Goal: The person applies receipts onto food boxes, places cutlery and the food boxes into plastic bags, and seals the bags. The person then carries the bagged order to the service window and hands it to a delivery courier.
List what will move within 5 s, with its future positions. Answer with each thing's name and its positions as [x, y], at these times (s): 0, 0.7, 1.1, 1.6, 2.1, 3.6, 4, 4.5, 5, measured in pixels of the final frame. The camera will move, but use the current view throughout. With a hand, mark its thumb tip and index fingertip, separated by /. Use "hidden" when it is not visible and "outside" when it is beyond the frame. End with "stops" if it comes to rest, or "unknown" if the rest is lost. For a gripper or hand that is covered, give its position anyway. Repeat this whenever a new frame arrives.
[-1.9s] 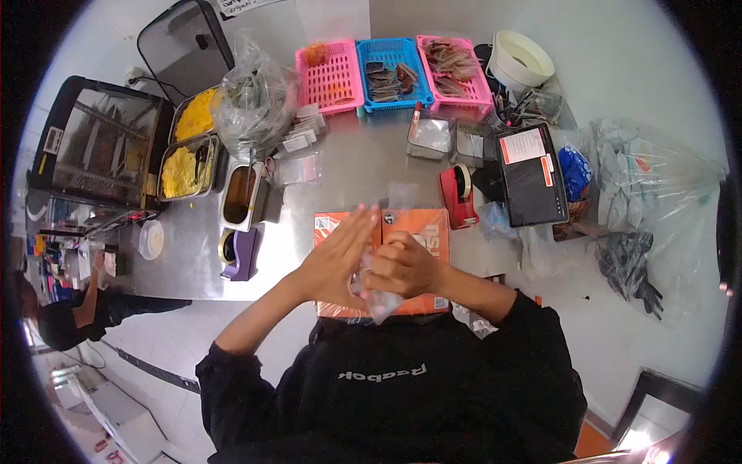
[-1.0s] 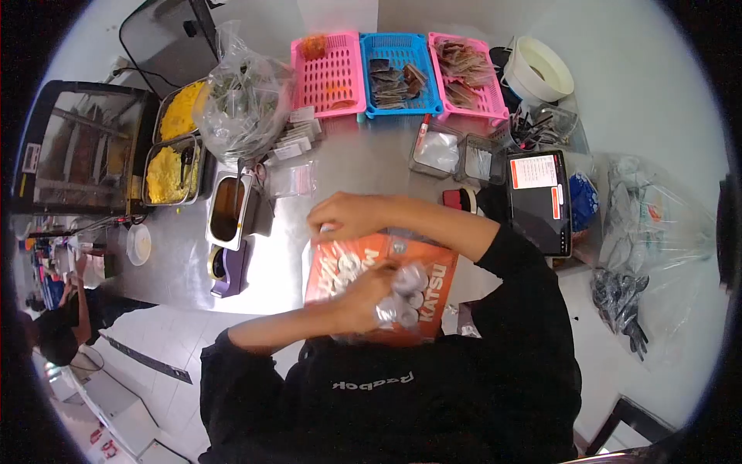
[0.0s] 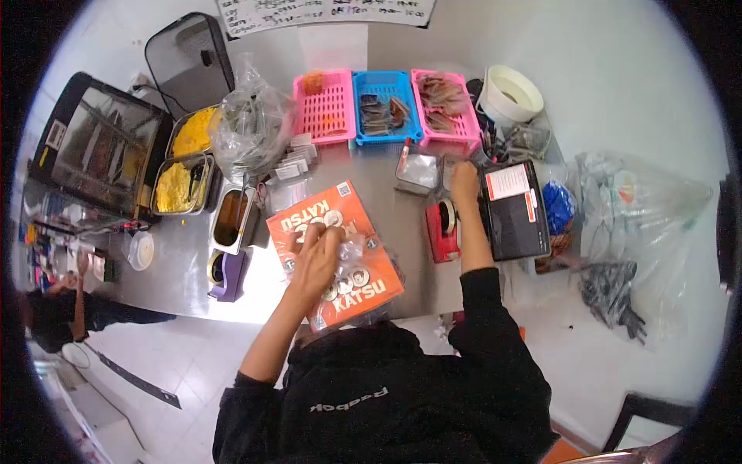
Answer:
thin white cable tie: hidden [463, 171] [349, 219] [316, 238] [323, 234] [332, 244] stops
left hand: [336, 248]/[339, 235] [325, 257]/[325, 243] [314, 260]/[316, 244] [314, 263]/[314, 246] [316, 251]/[310, 244] [318, 246]/[316, 239] [325, 258]/[320, 251] stops
right hand: [453, 171]/[452, 169] [464, 170]/[466, 169] [347, 219]/[344, 217] [338, 241]/[328, 233] [340, 242]/[333, 232] [333, 252]/[334, 244] [337, 242]/[334, 236] [340, 246]/[334, 240] [343, 247]/[337, 243]

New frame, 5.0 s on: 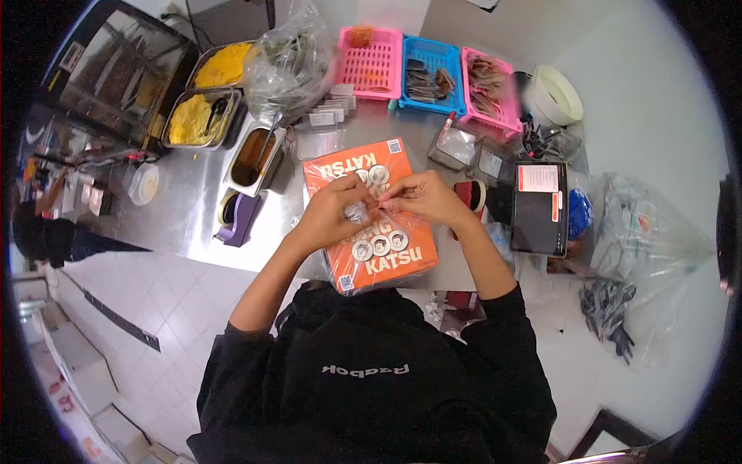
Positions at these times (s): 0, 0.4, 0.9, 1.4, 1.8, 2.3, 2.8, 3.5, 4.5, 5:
large clear plastic bag: hidden hidden hidden hidden hidden [529, 285] [537, 292] [546, 295] [564, 409] [548, 337]
left hand: [372, 218]/[368, 207] [364, 217]/[371, 202] [375, 214]/[372, 196] [371, 207]/[371, 195] [381, 213]/[383, 190] [520, 330]/[525, 324] [527, 311]/[542, 295] [532, 311]/[550, 299] [559, 348]/[557, 353] [509, 332]/[505, 331]
right hand: [389, 206]/[383, 201] [390, 213]/[386, 207] [419, 204]/[422, 200] [510, 202]/[524, 184] [510, 204]/[523, 188] [537, 296]/[536, 295] [526, 292]/[525, 292] [548, 310]/[543, 312] [590, 437]/[586, 434] [587, 337]/[591, 333]

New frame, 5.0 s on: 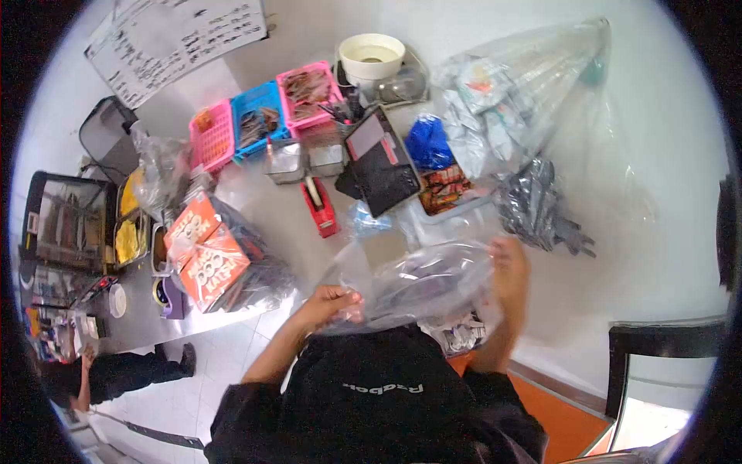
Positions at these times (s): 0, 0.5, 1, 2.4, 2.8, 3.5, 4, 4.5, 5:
large clear plastic bag: [417, 284] [245, 304] [214, 321] [249, 312] [239, 319] [262, 276] [273, 263] [258, 251] [268, 258]
left hand: [357, 299]/[362, 300] [224, 332]/[221, 325] [226, 347]/[207, 333] [229, 338]/[224, 325] [210, 337]/[197, 321] [286, 295]/[268, 259] [280, 254]/[282, 244] [283, 283]/[266, 252] [298, 279]/[290, 250]
right hand: [488, 257]/[492, 250] [355, 250]/[364, 255] [330, 261]/[321, 249] [276, 298]/[278, 288] [326, 297]/[324, 288] [296, 260]/[292, 253] [334, 259]/[318, 246] [320, 261]/[287, 227] [328, 273]/[300, 239]

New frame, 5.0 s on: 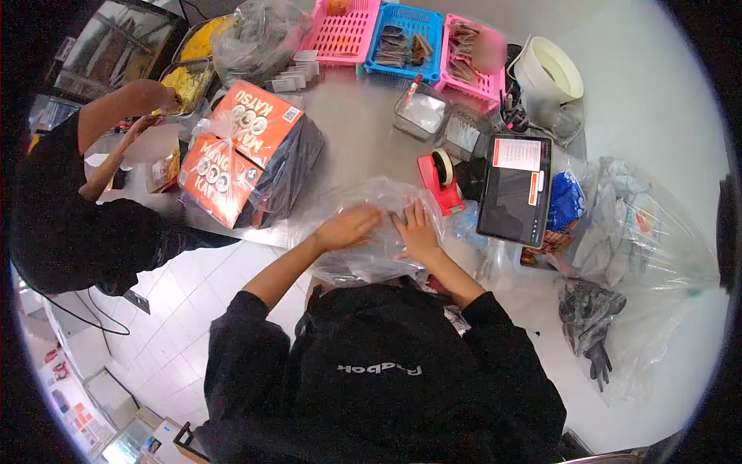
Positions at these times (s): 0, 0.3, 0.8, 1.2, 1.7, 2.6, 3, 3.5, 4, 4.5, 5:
bagged stack of orange Mang Katsu food boxes: [248, 153] [248, 153] [236, 153] [273, 156] [253, 172] [387, 235] [383, 233] [373, 207] [327, 177] [324, 186] [354, 209]
large clear plastic bag: [371, 230] [370, 228] [304, 237] [202, 243] [202, 243] [202, 243] [202, 243] [249, 214] [292, 216] [333, 241] [305, 255]
left hand: [367, 244]/[377, 211] [356, 249]/[360, 206] [281, 255]/[263, 245] [238, 207]/[245, 204] [215, 192]/[235, 181] [303, 204]/[330, 212] [310, 195]/[320, 185] [293, 201]/[302, 196] [336, 267]/[339, 257] [406, 264]/[411, 239] [268, 269]/[265, 268]
right hand: [399, 254]/[393, 205] [404, 237]/[398, 203] [252, 139]/[254, 117] [210, 147]/[199, 137] [140, 177]/[124, 172] [444, 222]/[441, 220] [413, 258]/[419, 256] [373, 161]/[381, 176] [335, 114]/[332, 130] [320, 132]/[321, 144] [373, 172]/[375, 184]

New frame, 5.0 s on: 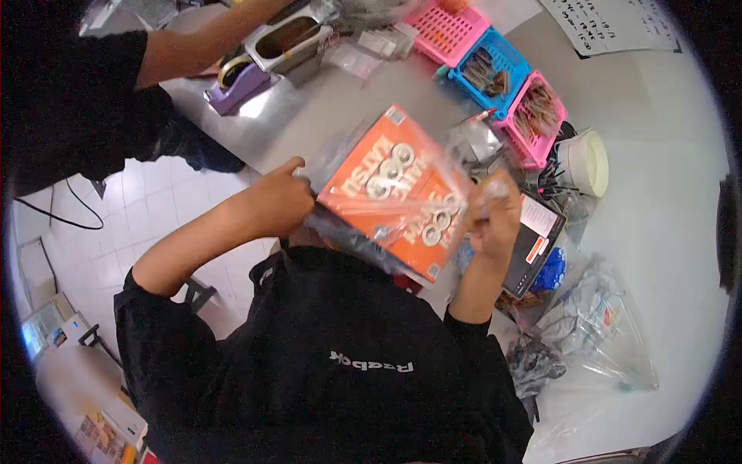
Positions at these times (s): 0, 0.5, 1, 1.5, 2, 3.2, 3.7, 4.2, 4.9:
bagged stack of orange Mang Katsu food boxes: [394, 195] [366, 195] [393, 210] [400, 200] [400, 200] [400, 200] [408, 233] [373, 327] [207, 437]
large clear plastic bag: [348, 220] [369, 193] [451, 233] [440, 233] [440, 233] [457, 263] [433, 285] [372, 388] outside
left hand: [293, 215]/[289, 213] [338, 141]/[346, 120] [425, 117]/[430, 112] [450, 132]/[446, 130] [456, 138]/[467, 136] [406, 184]/[420, 180] [437, 328]/[447, 285] [389, 182]/[399, 176] [257, 422]/[253, 407]
right hand: [488, 190]/[480, 199] [429, 217]/[432, 218] [437, 232]/[443, 217] [510, 227]/[526, 215] [506, 219]/[523, 210] [520, 315]/[507, 306] [421, 303]/[447, 253] [361, 422]/[378, 409] unknown

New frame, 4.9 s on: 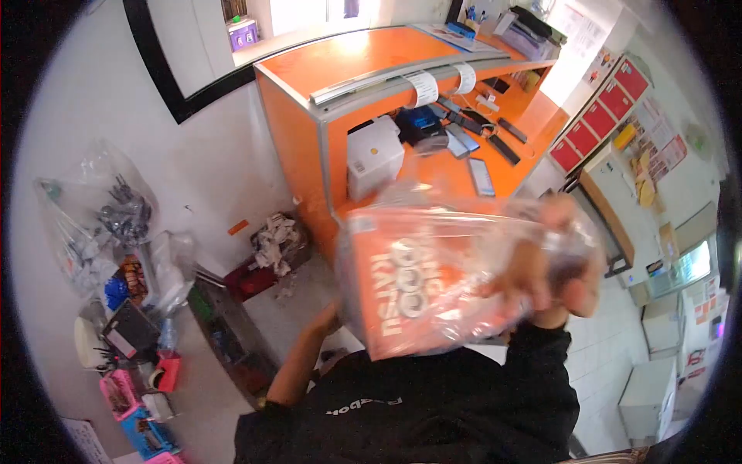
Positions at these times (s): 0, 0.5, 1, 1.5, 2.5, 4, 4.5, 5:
bagged stack of orange Mang Katsu food boxes: [431, 278] [528, 228] [475, 162] [463, 151] stops
large clear plastic bag: [452, 273] [541, 191] [493, 142] [507, 135] [464, 164] stops
white printed receipt: [423, 88] [423, 88] [423, 88] [423, 88] [423, 88] [333, 258] [348, 227] [369, 213]
left hand: [351, 284]/[364, 283] [449, 236]/[457, 246] [459, 225]/[455, 234] [429, 211]/[417, 209] [439, 199]/[441, 200] [293, 277]/[287, 257] [312, 251]/[313, 227] [337, 204]/[327, 193]
right hand: [579, 313]/[544, 217] [584, 173]/[597, 124] [493, 99]/[494, 69] [549, 169]/[520, 156] [478, 179]/[475, 186] [360, 244]/[307, 230] [376, 217]/[341, 206] [436, 186]/[423, 185]

